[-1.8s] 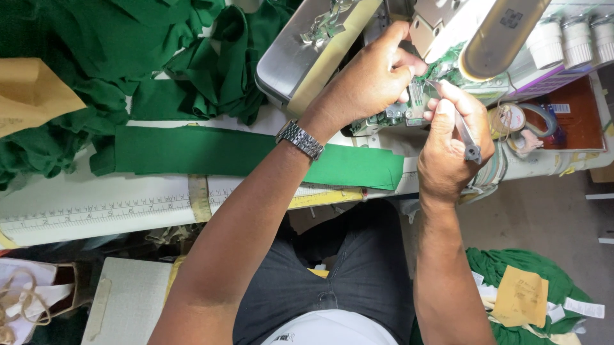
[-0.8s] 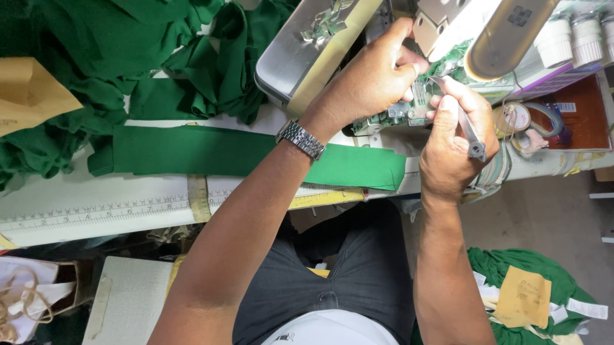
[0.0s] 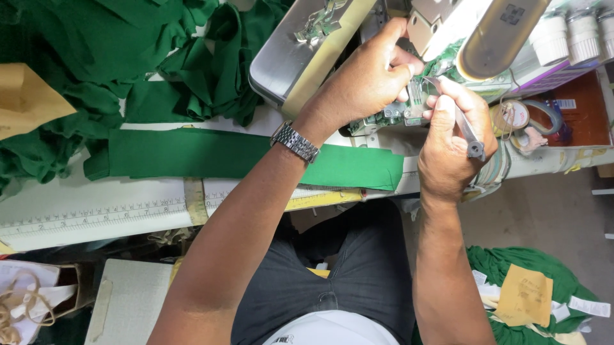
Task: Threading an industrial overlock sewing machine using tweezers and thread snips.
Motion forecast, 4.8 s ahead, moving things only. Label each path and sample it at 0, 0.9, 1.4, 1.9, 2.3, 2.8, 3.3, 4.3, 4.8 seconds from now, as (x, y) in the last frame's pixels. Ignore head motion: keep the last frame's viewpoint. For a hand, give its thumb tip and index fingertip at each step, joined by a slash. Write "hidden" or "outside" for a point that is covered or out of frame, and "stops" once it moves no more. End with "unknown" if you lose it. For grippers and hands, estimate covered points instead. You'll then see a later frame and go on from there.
metal tweezers: (461, 120) (453, 130) (455, 131) (460, 123) (461, 121) stops
right hand: (449, 99)/(447, 83) (444, 112)/(438, 100) (448, 110)/(439, 100) (452, 101)/(447, 87) (451, 99)/(447, 85) stops

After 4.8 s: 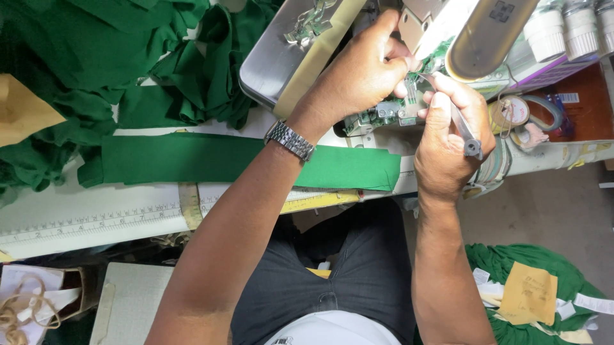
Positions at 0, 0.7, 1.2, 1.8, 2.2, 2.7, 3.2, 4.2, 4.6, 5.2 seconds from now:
metal tweezers: (456, 117) (455, 117) (455, 118) (453, 119) (451, 122) (442, 230) (417, 255) (409, 256) (410, 256) (478, 190)
left hand: (409, 60)/(401, 50) (406, 59)/(409, 45) (410, 60)/(418, 44) (410, 60)/(407, 49) (407, 54)/(406, 42) (417, 62)/(412, 35) (425, 65)/(414, 20) (424, 64)/(434, 54) (431, 63)/(410, 18) (417, 66)/(413, 21)
right hand: (445, 95)/(442, 80) (444, 96)/(440, 81) (444, 97)/(441, 81) (441, 99)/(439, 85) (442, 103)/(439, 89) (432, 210)/(428, 202) (407, 246)/(405, 238) (397, 246)/(395, 238) (397, 246)/(396, 237) (465, 170)/(464, 158)

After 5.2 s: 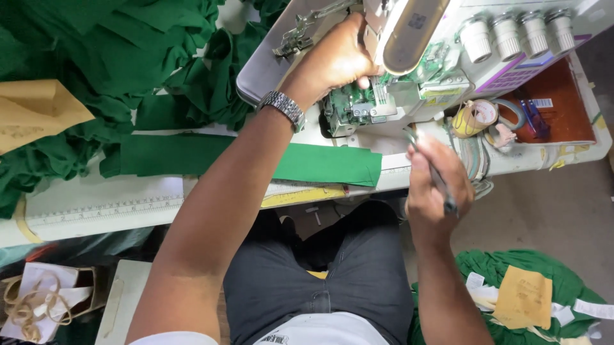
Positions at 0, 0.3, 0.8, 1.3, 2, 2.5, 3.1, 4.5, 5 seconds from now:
metal tweezers: (433, 172) (416, 122) (410, 113) (408, 112) (410, 113) (412, 113) (415, 138) (394, 122) (392, 130)
left hand: (383, 72)/(379, 35) (382, 68)/(385, 46) (385, 71)/(380, 41) (383, 73)/(382, 42) (377, 65)/(374, 43) (361, 53)/(359, 27) (368, 85)/(369, 64) (348, 86)/(353, 87) (361, 85)/(373, 74)
right hand: (421, 155)/(419, 144) (405, 108)/(405, 95) (400, 99)/(399, 87) (401, 99)/(396, 85) (402, 98)/(398, 86) (402, 100)/(399, 87) (406, 123)/(405, 111) (387, 108)/(387, 94) (387, 123)/(388, 104)

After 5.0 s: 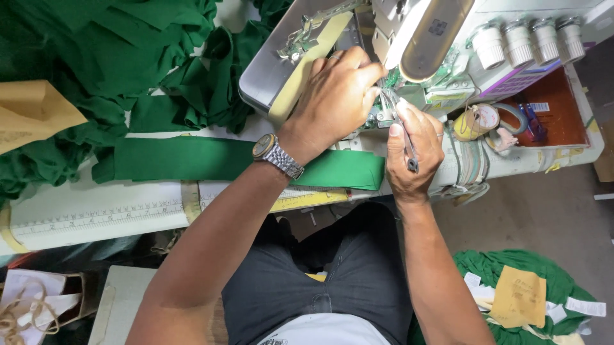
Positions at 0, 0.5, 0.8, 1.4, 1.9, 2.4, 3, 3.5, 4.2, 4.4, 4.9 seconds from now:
metal tweezers: (403, 133) (419, 154) (427, 155) (428, 153) (424, 153) (423, 148) (401, 129) (410, 130) (404, 128) (408, 128) (428, 171)
left hand: (369, 87)/(382, 76) (390, 75)/(388, 75) (381, 78)/(379, 76) (369, 82)/(382, 59) (385, 78)/(392, 61) (368, 70)/(365, 64) (364, 62)/(367, 65) (363, 65)/(367, 69) (381, 70)/(379, 65) (384, 73)/(380, 68) (382, 67)/(375, 69)
right hand: (399, 126)/(399, 107) (414, 149)/(413, 131) (421, 148)/(420, 132) (421, 145)/(421, 129) (417, 145)/(415, 128) (416, 138)/(415, 122) (396, 116)/(389, 101) (403, 117)/(396, 105) (399, 111)/(391, 101) (401, 110)/(394, 102) (421, 160)/(424, 147)

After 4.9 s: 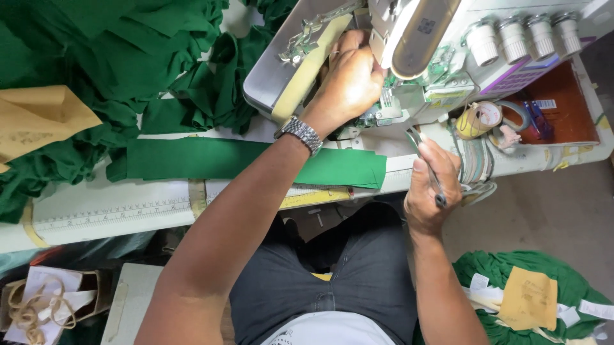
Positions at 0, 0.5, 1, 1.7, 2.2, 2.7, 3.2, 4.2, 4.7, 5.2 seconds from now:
metal tweezers: (428, 170) (455, 195) (456, 224) (417, 235) (425, 239) (411, 233) (427, 241) (381, 211) (329, 173) (273, 264)
green sewing thread: hidden hidden hidden hidden hidden hidden hidden hidden (300, 153) (235, 227)
left hand: (382, 69)/(375, 71) (349, 67)/(349, 66) (249, 81)/(251, 73) (386, 98)/(374, 103) (291, 82)/(291, 78) (362, 88)/(368, 75) (295, 67)/(302, 72) unknown
right hand: (420, 159)/(423, 146) (446, 184)/(446, 173) (445, 215)/(444, 204) (404, 229)/(401, 216) (412, 232)/(410, 220) (398, 227)/(395, 215) (414, 235)/(412, 222) (387, 187)/(357, 174) (345, 138)/(329, 119) (277, 263)/(246, 255)

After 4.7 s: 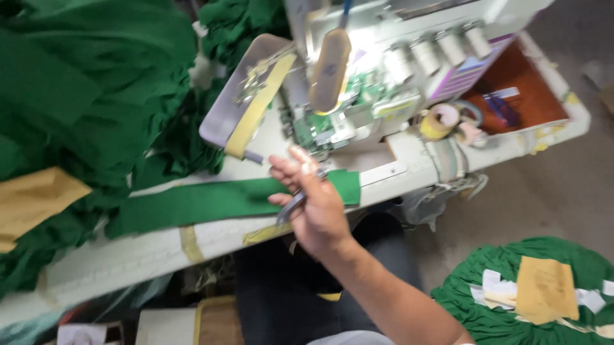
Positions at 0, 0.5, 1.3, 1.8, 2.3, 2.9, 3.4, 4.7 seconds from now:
metal tweezers: (297, 199) (256, 296) (365, 246) (487, 194) (493, 123) (498, 62) stops
purple thread snips: (502, 109) (502, 109) (502, 109) (502, 109) (501, 104) (499, 98) (552, 138) (538, 119)
green sewing thread: (261, 188) (216, 266) (217, 239) (217, 230) (205, 250) (208, 238) (183, 267) hidden
right hand: (302, 165)/(289, 149) (261, 294)/(229, 291) (349, 242)/(333, 233) (505, 166)/(497, 148) (541, 12)/(545, 12) (492, 96)/(504, 91) (556, 128)/(551, 123) (525, 85)/(531, 90)

